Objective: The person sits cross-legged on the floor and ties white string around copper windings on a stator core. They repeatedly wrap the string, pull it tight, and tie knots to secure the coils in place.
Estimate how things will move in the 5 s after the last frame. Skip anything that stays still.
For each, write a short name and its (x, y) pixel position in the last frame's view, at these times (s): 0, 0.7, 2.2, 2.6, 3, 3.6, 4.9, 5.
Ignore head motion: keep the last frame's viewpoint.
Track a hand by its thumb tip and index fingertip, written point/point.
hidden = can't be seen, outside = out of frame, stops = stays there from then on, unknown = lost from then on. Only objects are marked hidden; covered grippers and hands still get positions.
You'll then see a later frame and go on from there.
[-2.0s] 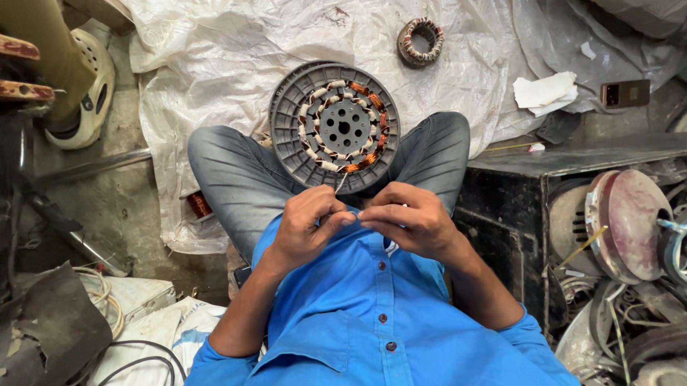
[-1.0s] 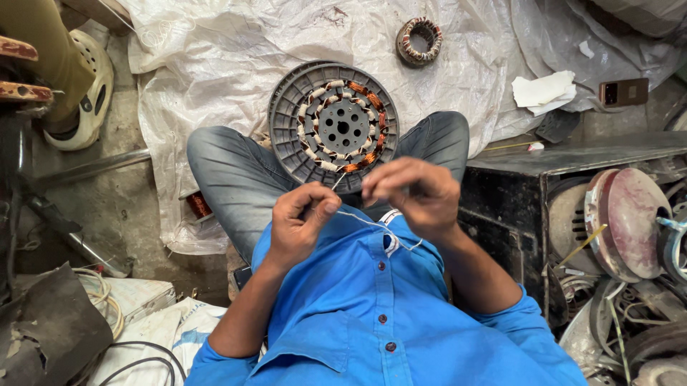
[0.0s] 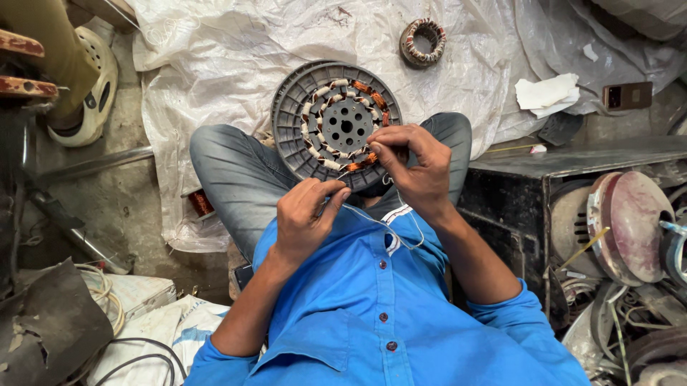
white string: (378, 222) (382, 223) (336, 224) (366, 224) (372, 232) (362, 223) (338, 178) (341, 176)
left hand: (347, 191)/(340, 186) (353, 179)/(344, 157) (357, 213)/(356, 204) (362, 240)/(366, 228) (350, 239)/(363, 216) (354, 221)/(371, 222) (296, 215)/(323, 201) (297, 216)/(324, 200)
right hand: (373, 144)/(376, 139) (359, 128)/(362, 121) (347, 298)/(335, 274) (389, 203)/(388, 188) (385, 213)/(384, 206) (397, 232)/(377, 223) (405, 164)/(410, 161) (427, 151)/(433, 151)

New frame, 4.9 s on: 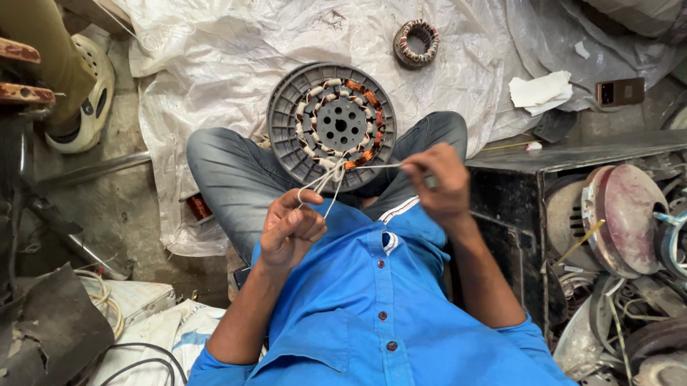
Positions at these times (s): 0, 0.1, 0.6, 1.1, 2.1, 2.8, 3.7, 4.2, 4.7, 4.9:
white string: (335, 178) (338, 176) (328, 181) (332, 180) (328, 179) (334, 167) (338, 165) (322, 160) (324, 151) (326, 150)
left hand: (293, 215)/(320, 201) (295, 215)/(322, 199) (284, 222)/(316, 214) (284, 222)/(319, 210) (298, 203)/(332, 207) (302, 171)/(314, 159) (333, 176)/(336, 165) (329, 171)/(319, 170) (330, 172)/(334, 161) (332, 173)/(335, 159)
right hand: (402, 163)/(407, 160) (424, 150)/(430, 150) (365, 175)/(375, 157) (380, 158)/(392, 154) (337, 191)/(343, 167) (345, 186)/(344, 179) (344, 194)/(348, 188) (331, 176)/(332, 164) (333, 153)/(337, 143) (337, 150)/(341, 140)

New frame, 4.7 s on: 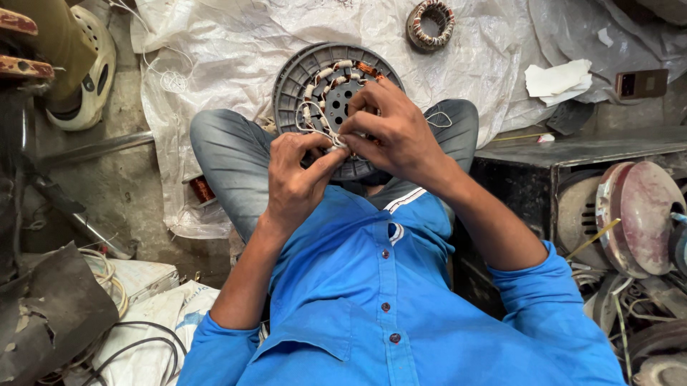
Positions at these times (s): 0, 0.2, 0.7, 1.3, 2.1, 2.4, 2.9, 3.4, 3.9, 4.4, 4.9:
white string: (333, 139) (335, 139) (339, 140) (371, 219) (368, 227) (349, 218) (357, 215) (376, 222) (381, 215) (394, 205) (395, 212)
left hand: (339, 161)/(344, 150) (341, 162)/(344, 148) (338, 163)/(348, 148) (339, 163)/(349, 148) (340, 165)/(351, 150) (340, 167)/(349, 152) (347, 168)/(348, 149) (344, 164)/(343, 149) (348, 166)/(347, 153) (344, 169)/(344, 154) (362, 197)/(361, 190)
right hand: (343, 141)/(347, 131) (347, 139)/(351, 129) (374, 168)/(387, 153) (428, 327)/(425, 317) (374, 249)/(371, 243) (358, 252)/(355, 246) (373, 232)/(370, 226) (390, 108)/(393, 106) (396, 88)/(398, 86) (449, 135)/(458, 124) (391, 183)/(396, 170)

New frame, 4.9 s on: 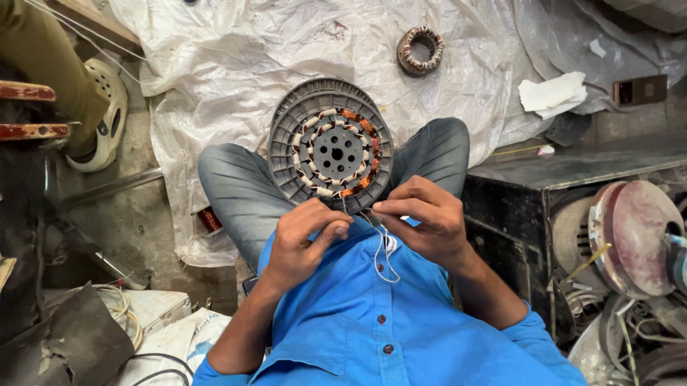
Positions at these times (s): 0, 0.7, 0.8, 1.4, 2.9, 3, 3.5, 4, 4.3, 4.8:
white string: (381, 240) (382, 244) (380, 245) (380, 246) (381, 247) (382, 251) (381, 241) (380, 239) (346, 231) (353, 242)
left hand: (349, 227)/(348, 221) (344, 222)/(338, 221) (346, 220)/(336, 218) (347, 214)/(339, 204) (354, 209)/(348, 202) (356, 216)/(348, 204) (356, 231)/(363, 221) (353, 233)/(358, 230) (357, 233)/(363, 228) (352, 252)/(362, 257)
right hand: (376, 213)/(378, 202) (366, 212)/(373, 202) (369, 204)/(376, 198) (367, 178)/(374, 176) (345, 177)/(346, 157) (347, 207)/(347, 183) (388, 200)/(395, 190) (366, 213)/(370, 205) (356, 291)/(357, 275) (390, 199)/(385, 194)

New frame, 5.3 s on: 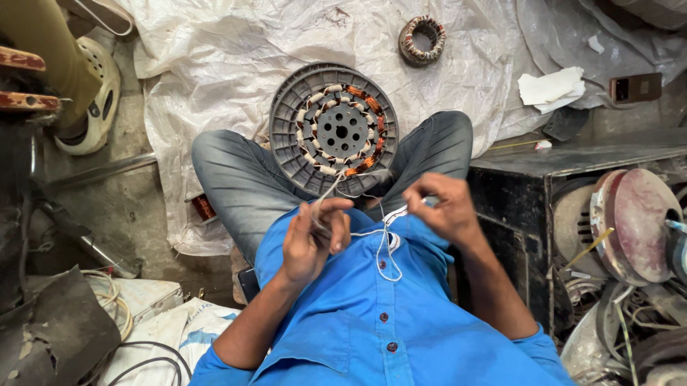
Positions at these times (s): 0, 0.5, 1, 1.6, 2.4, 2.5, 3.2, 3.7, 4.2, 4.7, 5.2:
white string: (360, 233) (357, 235) (398, 159) (368, 170) (351, 183) (346, 171) (342, 174) (339, 178) (330, 155) (330, 154) (332, 149)
left hand: (300, 205)/(349, 202) (316, 216)/(352, 210) (316, 219)/(346, 216) (312, 239)/(334, 227) (325, 168)/(312, 163) (324, 165)/(306, 158) (336, 185)/(339, 176) (339, 182)/(341, 171) (338, 176)/(330, 173) (339, 179)/(343, 172) (339, 175)/(340, 167)
right hand: (410, 196)/(412, 199) (418, 149)/(422, 128) (510, 121)/(507, 124) (457, 155)/(450, 157) (355, 194)/(360, 187) (360, 191)/(362, 186) (359, 191)/(364, 187) (348, 195)/(352, 190) (338, 160)/(342, 152) (338, 156)/(344, 147) (342, 152)/(347, 145)

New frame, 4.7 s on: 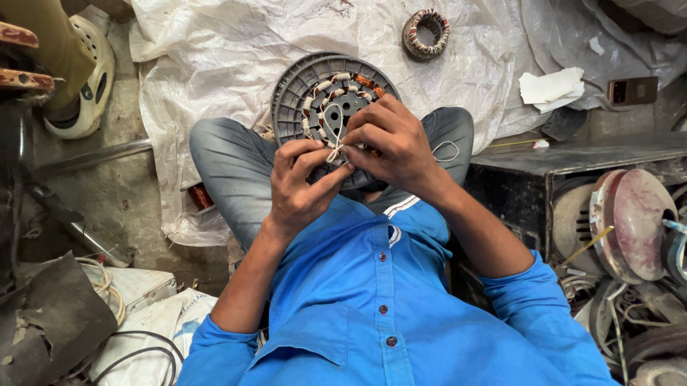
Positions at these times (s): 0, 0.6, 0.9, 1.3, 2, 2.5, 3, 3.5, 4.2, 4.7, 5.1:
white string: (336, 148) (338, 143) (341, 145) (347, 150) (385, 253) (360, 218) (357, 215) (354, 214) (380, 229) stops
left hand: (344, 174)/(349, 167) (344, 170)/(346, 162) (345, 173)/(348, 158) (345, 172)/(349, 159) (345, 172)/(347, 159) (345, 174)/(349, 162) (343, 174)/(348, 167) (344, 183)/(354, 175) (361, 216)/(375, 203) (372, 218)/(372, 175) (376, 218)/(373, 215)
right hand: (344, 151)/(351, 142) (348, 147)/(353, 140) (362, 153)/(372, 143) (367, 177)/(375, 168) (359, 183)/(364, 173) (362, 222)/(363, 222) (358, 224)/(346, 223) (357, 224)/(346, 220) (414, 152)/(417, 146) (421, 188)/(425, 183) (404, 192)/(415, 187)

